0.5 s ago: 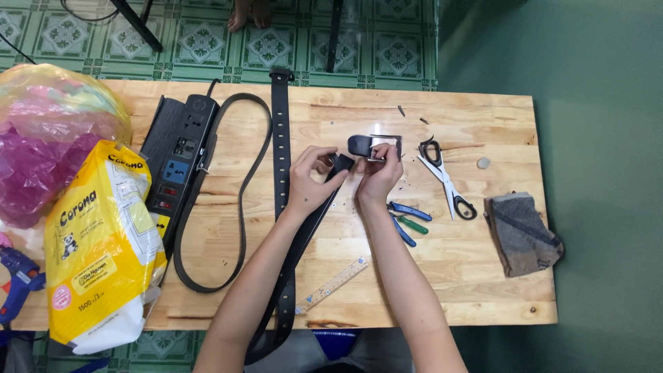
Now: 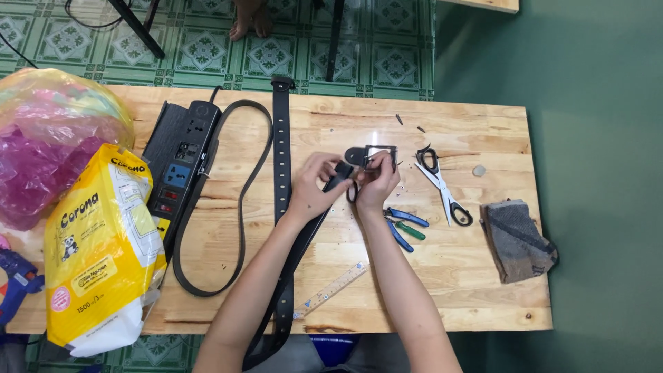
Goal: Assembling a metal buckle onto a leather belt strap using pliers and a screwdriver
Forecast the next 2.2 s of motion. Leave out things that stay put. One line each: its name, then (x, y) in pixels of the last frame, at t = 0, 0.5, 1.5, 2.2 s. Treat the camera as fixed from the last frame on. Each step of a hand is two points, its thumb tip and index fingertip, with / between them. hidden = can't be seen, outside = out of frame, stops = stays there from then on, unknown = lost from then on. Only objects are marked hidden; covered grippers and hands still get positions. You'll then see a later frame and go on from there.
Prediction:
metal belt buckle: (380, 157) (358, 160) (350, 158) (371, 148)
short black leather end piece: (355, 155) (334, 171) (325, 165) (320, 164)
left hand: (351, 183)/(341, 160) (350, 180)/(340, 158) (327, 166)/(327, 155) (313, 161)/(321, 146)
right hand: (390, 157)/(374, 168) (367, 153)/(354, 174) (364, 152)/(352, 160) (382, 151)/(370, 151)

